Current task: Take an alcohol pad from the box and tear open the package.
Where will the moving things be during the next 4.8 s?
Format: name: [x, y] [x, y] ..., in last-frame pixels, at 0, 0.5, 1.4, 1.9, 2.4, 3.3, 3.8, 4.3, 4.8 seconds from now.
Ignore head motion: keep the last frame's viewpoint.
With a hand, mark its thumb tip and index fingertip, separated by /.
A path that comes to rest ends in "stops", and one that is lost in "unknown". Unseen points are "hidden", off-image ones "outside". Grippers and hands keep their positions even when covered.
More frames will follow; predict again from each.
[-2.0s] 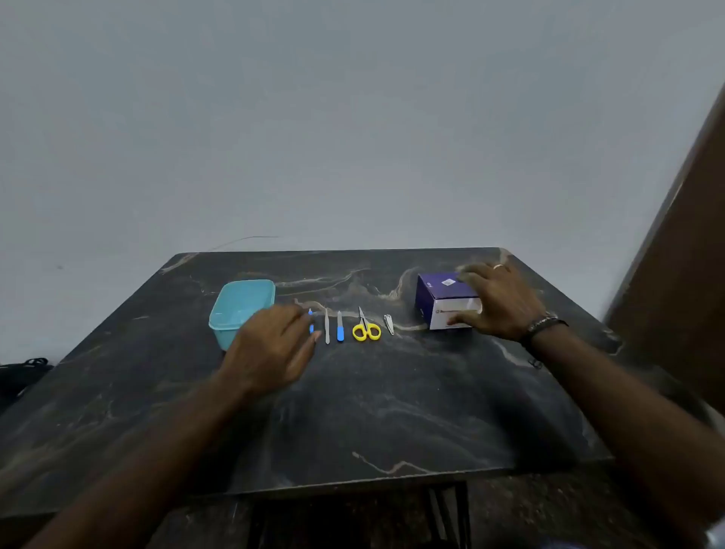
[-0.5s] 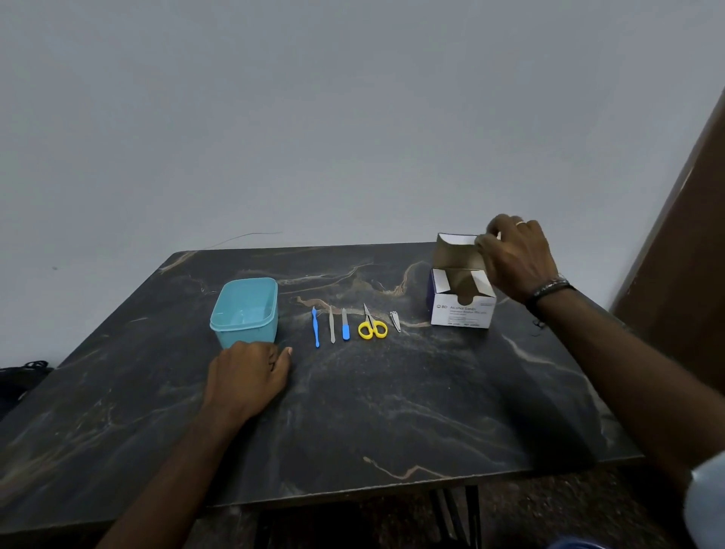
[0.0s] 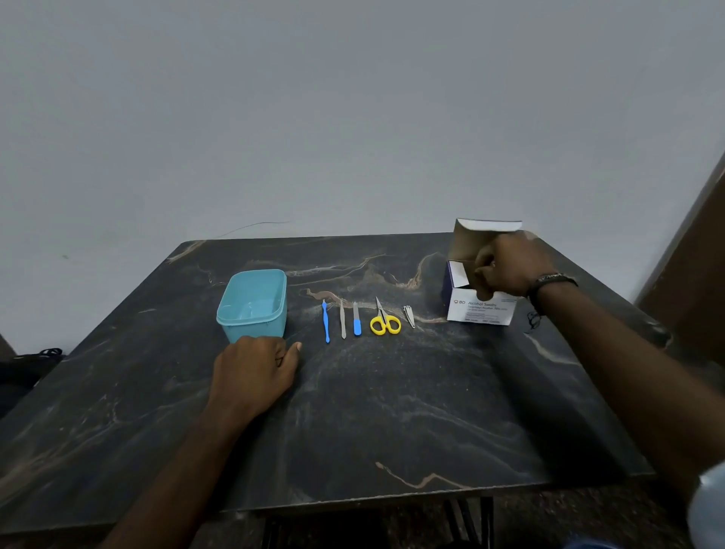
alcohol pad wrapper: hidden hidden hidden [479, 280] [485, 274] [390, 294] [364, 316] [357, 320] [358, 325]
left hand: [299, 341]/[276, 371] [299, 341]/[275, 372] [300, 341]/[277, 372] [301, 342]/[278, 372] [300, 342]/[277, 372] [345, 324]/[342, 322] [343, 322]/[349, 308] [336, 323]/[345, 310] [331, 326]/[348, 311]
right hand: [486, 276]/[481, 282] [491, 294]/[483, 301] [481, 286]/[483, 287] [484, 270]/[474, 276] [495, 263]/[485, 270] [401, 303]/[401, 297] [374, 321]/[372, 309] [372, 321]/[370, 324] [375, 321]/[372, 323]

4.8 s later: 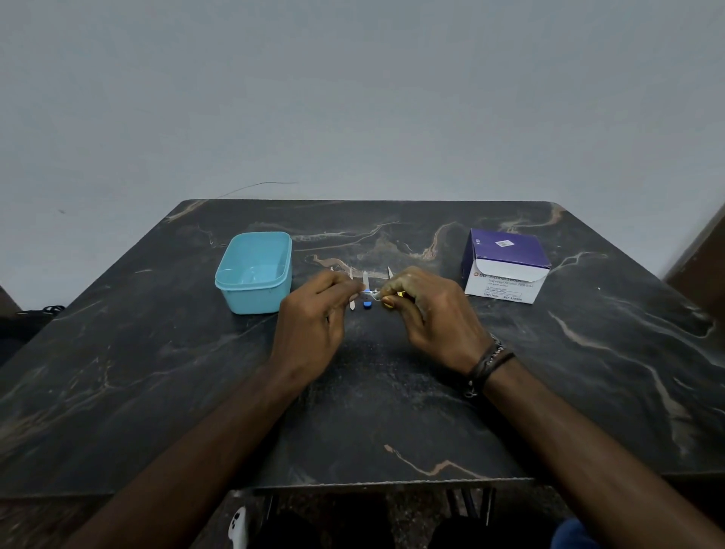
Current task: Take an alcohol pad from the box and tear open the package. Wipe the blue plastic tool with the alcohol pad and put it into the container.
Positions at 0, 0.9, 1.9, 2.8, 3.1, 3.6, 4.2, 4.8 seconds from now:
alcohol pad wrapper: [369, 295] [373, 297] [369, 294] [422, 243] stops
blue plastic tool: [345, 286] [345, 286] [345, 286] [345, 286] [345, 286] [345, 286] [341, 273] [348, 248]
left hand: [339, 295]/[359, 281] [346, 299]/[363, 277] [350, 290]/[355, 273] [348, 288]/[342, 288] [351, 290]/[343, 289] [315, 286]/[316, 293] [332, 292]/[320, 312] [332, 275]/[323, 296]
right hand: [389, 292]/[385, 295] [401, 284]/[400, 284] [385, 292]/[389, 281] [438, 232]/[436, 234] [440, 246]/[435, 243] [414, 249]/[418, 252] [414, 281]/[425, 275] [413, 277]/[416, 271]

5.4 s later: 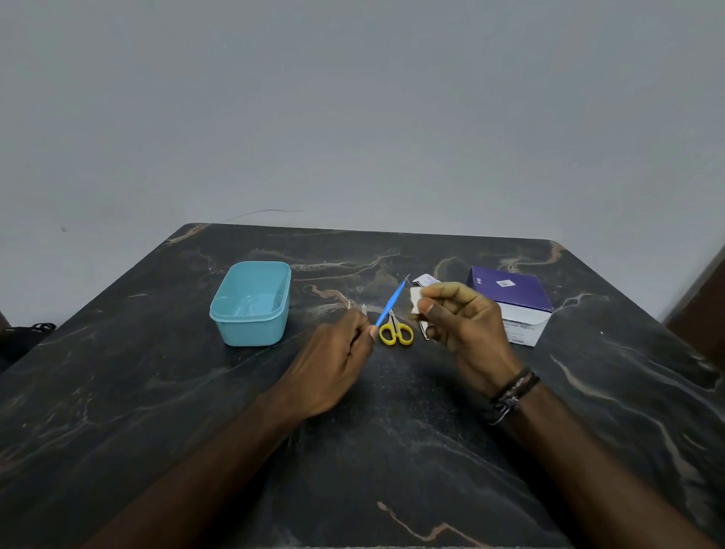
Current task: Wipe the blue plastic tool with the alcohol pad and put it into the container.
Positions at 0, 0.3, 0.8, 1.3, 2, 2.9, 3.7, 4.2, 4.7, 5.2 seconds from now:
white alcohol pad: [417, 298] [428, 290] [425, 293] [422, 294] [421, 295] [432, 290] [419, 300] [418, 300] [425, 296] [415, 313]
blue plastic tool: [390, 304] [405, 318] [408, 319] [403, 322] [393, 322] [394, 316] [392, 320] [393, 325] [397, 322] [384, 320]
left hand: [377, 326]/[370, 345] [386, 336]/[382, 350] [388, 342]/[393, 334] [390, 343]/[396, 327] [375, 337]/[374, 323] [376, 338]/[375, 324] [374, 339]/[375, 324] [376, 341]/[375, 327] [375, 338]/[376, 325] [344, 314]/[354, 307]
right hand: [419, 304]/[422, 295] [429, 297]/[433, 284] [426, 294]/[415, 297] [424, 296]/[422, 290] [422, 294]/[418, 299] [425, 299]/[420, 298] [417, 309]/[410, 304] [417, 302]/[410, 308] [424, 296]/[420, 306] [413, 318]/[412, 329]

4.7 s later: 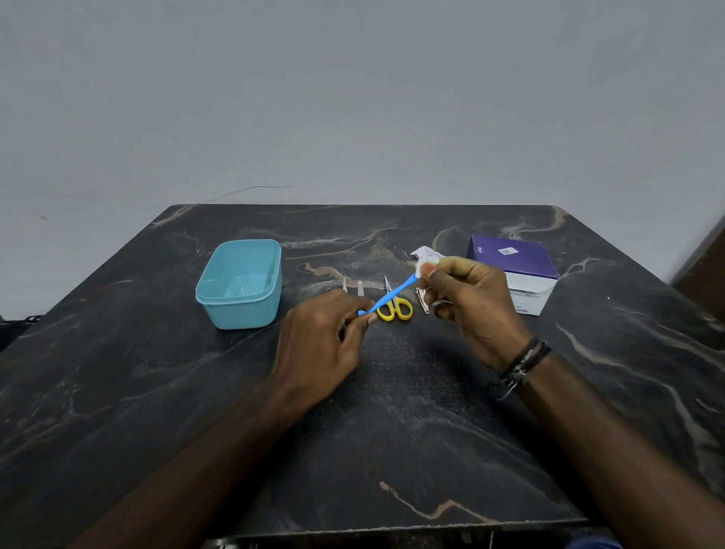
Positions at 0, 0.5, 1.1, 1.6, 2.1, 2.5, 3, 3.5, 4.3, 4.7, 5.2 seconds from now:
white alcohol pad: [424, 267] [413, 287] [411, 272] [406, 274] [407, 269] [400, 276] [401, 278] [393, 277] [402, 275] [402, 273] [408, 270]
blue plastic tool: [392, 294] [378, 292] [384, 284] [386, 281] [387, 281] [388, 291] [391, 302] [390, 296] [395, 301] [397, 296] [399, 296]
left hand: [371, 314]/[373, 301] [338, 290]/[348, 282] [370, 301]/[371, 285] [371, 304]/[370, 284] [371, 307]/[372, 288] [377, 314]/[377, 298] [393, 327]/[384, 304] [388, 320]/[381, 311] [396, 324]/[393, 320] [392, 320]/[388, 331] [393, 323]/[380, 330]
right hand: [423, 267]/[418, 278] [411, 291]/[410, 302] [412, 273]/[403, 282] [410, 273]/[395, 281] [412, 271]/[398, 275] [405, 273]/[389, 277] [408, 272]/[405, 268] [397, 278]/[389, 277] [404, 268]/[388, 284] [403, 270]/[390, 283] [410, 266]/[397, 278]

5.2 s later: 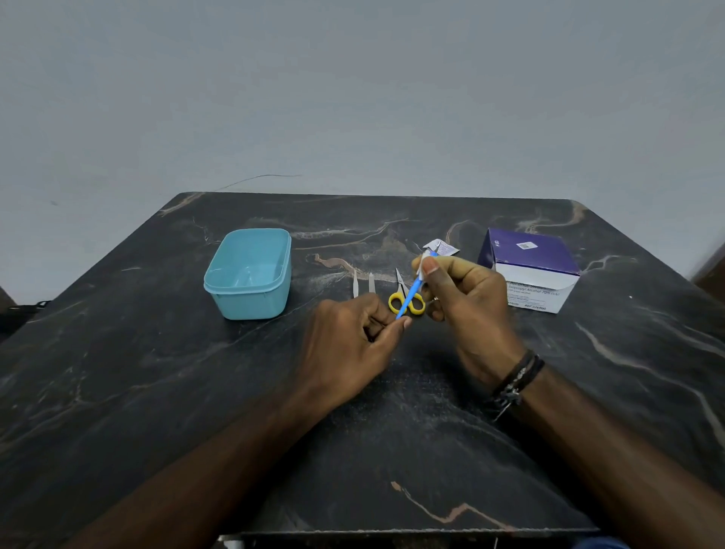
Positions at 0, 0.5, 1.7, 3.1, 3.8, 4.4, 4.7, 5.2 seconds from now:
white alcohol pad: [424, 263] [428, 265] [425, 262] [401, 283] [396, 290] [408, 276] [427, 262] [408, 276]
blue plastic tool: [413, 290] [414, 293] [414, 289] [409, 271] [407, 272] [411, 278] [418, 290] [410, 280]
right hand: [426, 259]/[412, 271] [431, 260]/[419, 269] [429, 257]/[418, 268] [401, 279]/[397, 296] [398, 285]/[393, 298] [405, 269]/[399, 284] [432, 257]/[420, 265] [408, 270]/[398, 281]

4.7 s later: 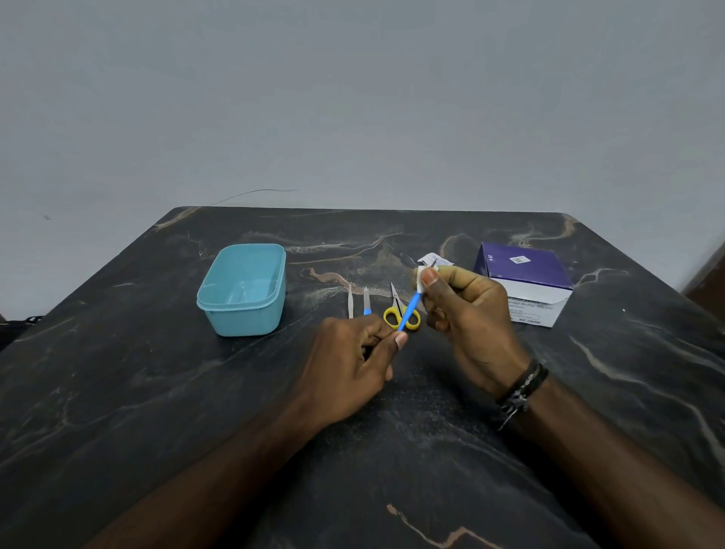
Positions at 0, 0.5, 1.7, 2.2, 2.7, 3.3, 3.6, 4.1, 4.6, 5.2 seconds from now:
white alcohol pad: [421, 277] [402, 292] [377, 345] [379, 336] [401, 299] [404, 290] [418, 279] [389, 305] [409, 290] [407, 290]
blue plastic tool: [412, 306] [404, 296] [372, 325] [379, 327] [365, 293] [405, 293] [411, 300] [402, 284] [328, 247] [252, 259]
left hand: [401, 331]/[396, 350] [398, 328]/[392, 348] [356, 282]/[361, 287] [365, 287]/[368, 299] [335, 275]/[341, 290] [393, 322]/[390, 325] [400, 329]/[395, 333] [390, 315]/[386, 319] [298, 231]/[297, 243] [264, 231]/[215, 239]
right hand: [426, 273]/[415, 280] [403, 286]/[392, 297] [369, 338]/[375, 349] [371, 324]/[376, 341] [399, 298]/[395, 311] [405, 288]/[396, 300] [420, 278]/[410, 289] [393, 304]/[386, 315] [407, 287]/[403, 301] [405, 290]/[401, 303]

